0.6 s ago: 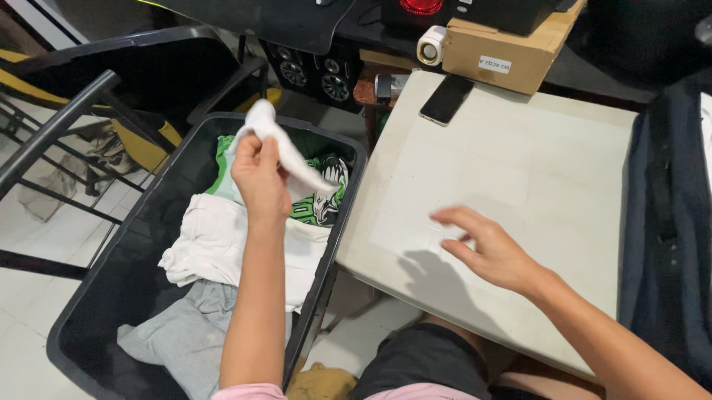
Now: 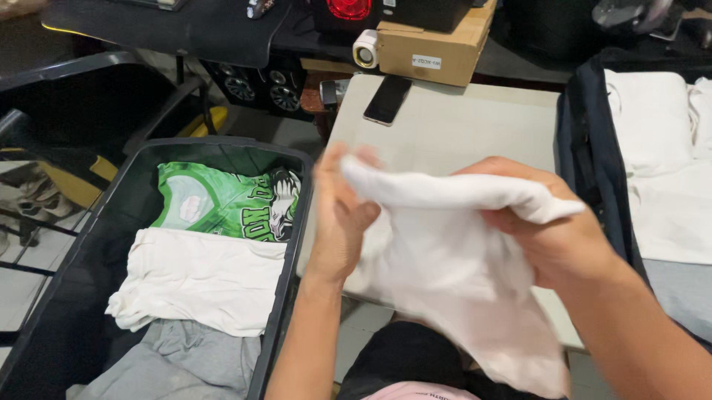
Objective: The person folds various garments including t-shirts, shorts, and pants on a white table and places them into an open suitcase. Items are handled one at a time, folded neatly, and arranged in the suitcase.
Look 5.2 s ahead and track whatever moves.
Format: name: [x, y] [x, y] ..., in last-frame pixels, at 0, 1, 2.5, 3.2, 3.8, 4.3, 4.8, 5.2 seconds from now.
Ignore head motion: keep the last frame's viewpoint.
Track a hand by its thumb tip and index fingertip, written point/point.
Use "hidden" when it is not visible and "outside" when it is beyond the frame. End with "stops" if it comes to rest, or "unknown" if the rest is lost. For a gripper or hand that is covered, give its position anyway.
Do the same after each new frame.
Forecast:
white t-shirt: [467, 256] [449, 254] outside outside hidden hidden hidden hidden
green printed jersey: [226, 203] [226, 203] [226, 203] [226, 203] [226, 203] [225, 193] [208, 191] [328, 151]
left hand: [369, 201]/[360, 149] [417, 303]/[418, 293] [550, 268]/[552, 264] [614, 280]/[623, 273] [399, 210]/[402, 197] [290, 218]/[279, 203] [253, 201]/[250, 200] [330, 150]/[327, 143]
right hand: [479, 206]/[462, 187] [509, 296]/[476, 285] outside outside unknown

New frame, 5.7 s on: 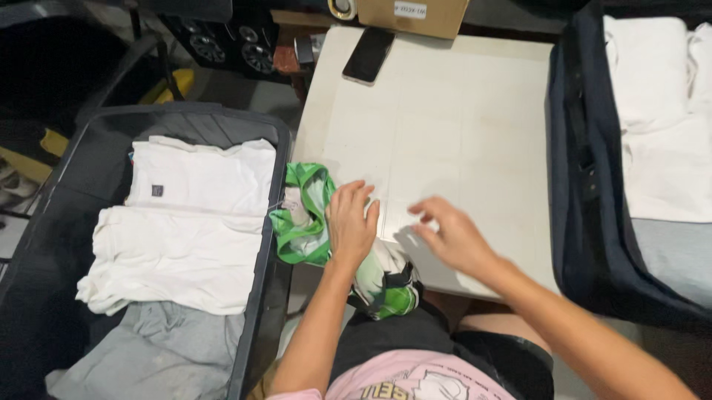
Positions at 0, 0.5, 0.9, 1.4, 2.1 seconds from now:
green printed jersey: [328, 236] [326, 231] [378, 214] [382, 220] [501, 124]
left hand: [379, 200]/[370, 180] [376, 197]/[374, 187] [391, 221]/[386, 183] [403, 175]/[407, 165] [520, 1]/outside
right hand: [411, 225]/[406, 208] [406, 278]/[387, 259] [464, 202]/[453, 196] [450, 209]/[442, 193] [630, 44]/[623, 27]

